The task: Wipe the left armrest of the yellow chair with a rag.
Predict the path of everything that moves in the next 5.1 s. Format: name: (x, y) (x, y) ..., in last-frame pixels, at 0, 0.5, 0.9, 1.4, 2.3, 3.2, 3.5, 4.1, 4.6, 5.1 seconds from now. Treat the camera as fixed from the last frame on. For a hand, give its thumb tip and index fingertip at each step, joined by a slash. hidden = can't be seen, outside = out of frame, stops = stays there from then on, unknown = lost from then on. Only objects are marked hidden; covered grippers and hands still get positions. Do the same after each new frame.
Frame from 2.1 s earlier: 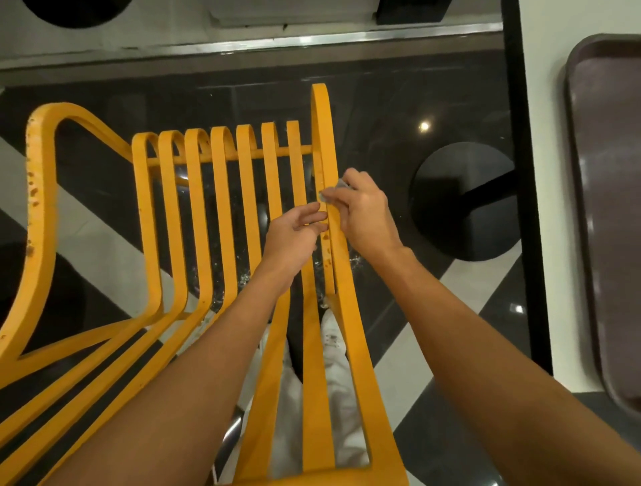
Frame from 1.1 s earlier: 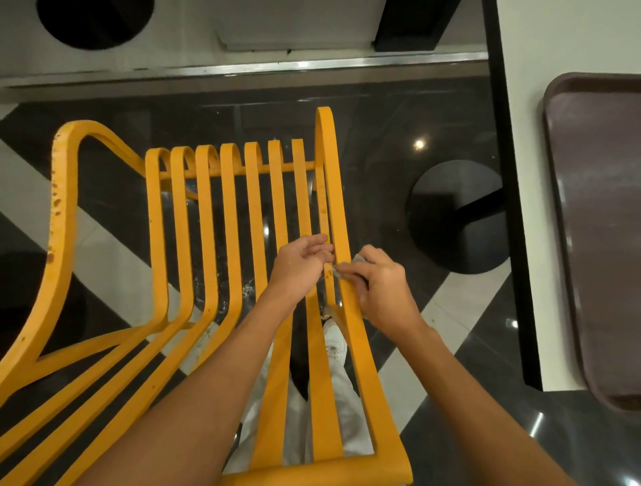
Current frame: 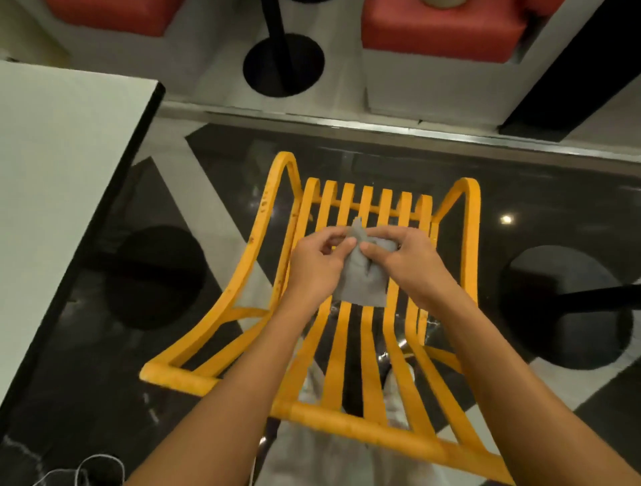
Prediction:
grey rag: (362, 271) (226, 264) (238, 271) (298, 283) (286, 273) (262, 217) (257, 188) (269, 165) (268, 162) (264, 169)
left hand: (351, 238)/(352, 231) (220, 227)/(221, 220) (223, 239)/(226, 232) (290, 244)/(286, 239) (284, 246)/(292, 230) (264, 196)/(264, 189) (257, 174)/(260, 166) (265, 155)/(275, 156) (270, 154)/(278, 153) (269, 168)/(274, 159)
right hand: (361, 241)/(357, 229) (228, 231)/(233, 228) (238, 244)/(247, 231) (299, 249)/(323, 231) (299, 257)/(296, 234) (273, 204)/(270, 192) (267, 182)/(269, 170) (288, 194)/(286, 186) (274, 196)/(273, 189) (270, 200)/(272, 190)

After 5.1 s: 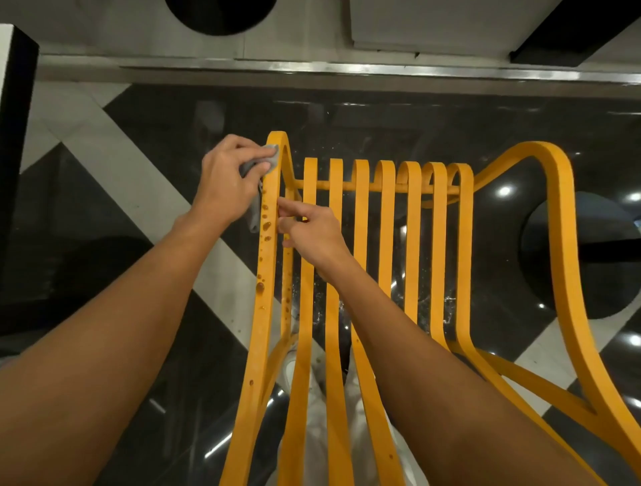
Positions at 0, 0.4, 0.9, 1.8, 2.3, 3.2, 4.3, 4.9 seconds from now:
grey rag: (259, 168) (259, 169) (258, 192) (256, 173) (258, 163) (256, 193) (251, 234) (254, 242)
left hand: (268, 166)/(271, 148) (269, 167)/(272, 148) (266, 188)/(268, 171) (264, 165)/(272, 153) (266, 150)/(270, 140) (269, 185)/(266, 169) (263, 223)/(264, 205) (268, 247)/(267, 226)
right hand: (279, 218)/(277, 199) (282, 212)/(280, 199) (281, 209)/(280, 202) (281, 207)/(280, 203) (280, 207)/(280, 202) (281, 219)/(279, 210) (288, 218)/(285, 207) (270, 192)/(274, 156)

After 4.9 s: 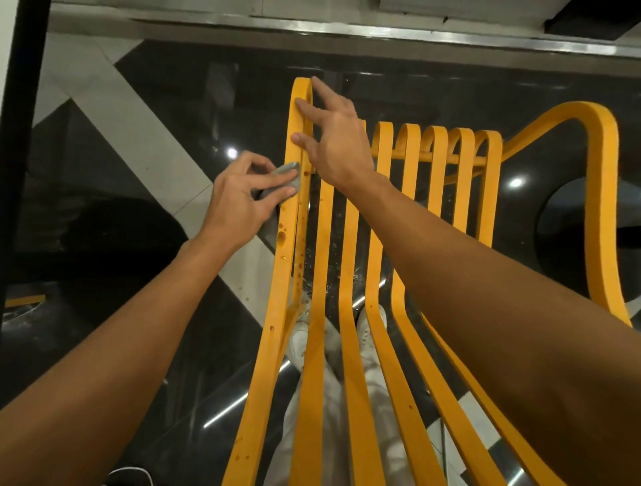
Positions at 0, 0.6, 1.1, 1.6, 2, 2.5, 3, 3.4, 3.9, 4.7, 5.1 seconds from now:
grey rag: (278, 188) (271, 205) (281, 180) (277, 213) (277, 224) (274, 239) (279, 253) (274, 236) (270, 255) (259, 291) (267, 264)
left hand: (292, 193)/(292, 172) (290, 191)/(289, 173) (296, 189)/(297, 169) (292, 224)/(292, 203) (293, 237)/(294, 217) (292, 249)/(296, 231) (287, 260)/(288, 241) (294, 241)/(294, 225) (290, 261)/(291, 242) (281, 293)/(285, 274) (288, 266)/(288, 245)

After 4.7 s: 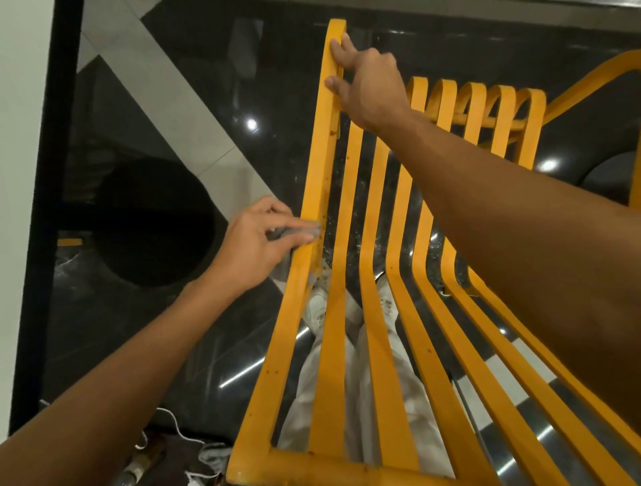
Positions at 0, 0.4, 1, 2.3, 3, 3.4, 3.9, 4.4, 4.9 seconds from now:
grey rag: (288, 233) (297, 210) (273, 284) (274, 315) (268, 327) (253, 358) (256, 367) outside outside
left hand: (310, 237)/(315, 219) (317, 212)/(318, 192) (298, 283)/(304, 265) (311, 298)/(312, 282) (306, 316)/(307, 299) (291, 346)/(296, 329) (292, 364)/(297, 348) (272, 458)/(283, 431) outside/(271, 456)
right hand: (330, 75)/(339, 32) (329, 76)/(340, 35) (331, 76)/(341, 36) (307, 184)/(312, 129) stops

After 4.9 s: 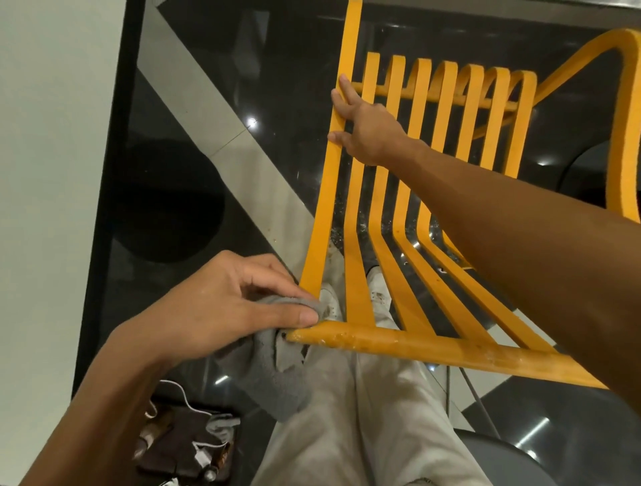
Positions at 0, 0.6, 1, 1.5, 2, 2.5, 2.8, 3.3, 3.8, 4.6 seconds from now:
grey rag: (268, 356) (297, 285) (317, 308) (301, 302) (414, 186) (543, 195) (513, 275) (472, 285) (608, 314) outside
left hand: (311, 321)/(321, 309) (345, 293)/(350, 282) (368, 311)/(374, 307) (365, 299)/(370, 297) (441, 128)/(431, 124) (514, 129)/(514, 143) (419, 189)/(424, 177) (389, 237)/(376, 217) (446, 233)/(446, 214) (550, 282)/(563, 270)
right hand: (331, 134)/(334, 86) (330, 133)/(334, 87) (330, 135)/(335, 89) (341, 125)/(340, 87) (455, 108)/(433, 102) (519, 147)/(513, 129) (464, 256)/(458, 240) (432, 268)/(428, 267) (536, 296)/(516, 296) outside/(620, 353)

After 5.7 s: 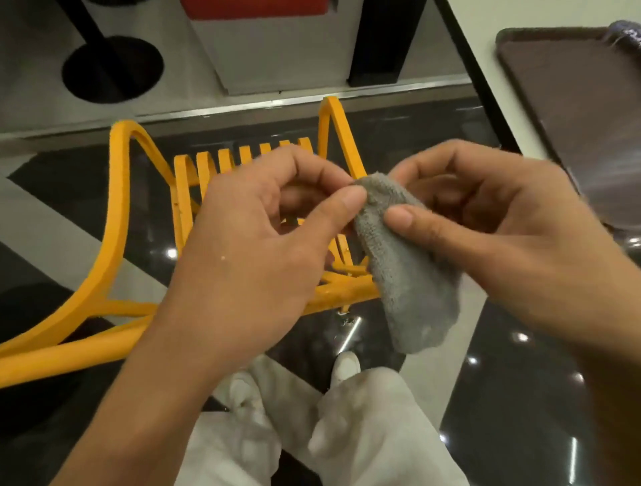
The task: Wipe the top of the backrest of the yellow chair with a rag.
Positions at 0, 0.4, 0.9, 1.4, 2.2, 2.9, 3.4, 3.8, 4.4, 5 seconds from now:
grey rag: (409, 269) (457, 320) (503, 318) (426, 326) (446, 321) (368, 329) (406, 324) (373, 334) (369, 353) (352, 426)
left hand: (358, 198)/(359, 197) (413, 247)/(406, 245) (365, 314)/(359, 303) (276, 328)/(265, 315) (256, 324)/(254, 313) (253, 326)/(252, 305) (252, 328)/(255, 305) (252, 323)/(258, 313) (253, 327)/(256, 309) (347, 407)/(338, 377)
right hand: (398, 222)/(387, 198) (438, 279)/(443, 251) (504, 282)/(508, 269) (413, 292)/(411, 278) (444, 296)/(447, 278) (358, 320)/(365, 296) (411, 296)/(408, 283) (365, 302)/(353, 286) (352, 323)/(343, 302) (356, 413)/(361, 374)

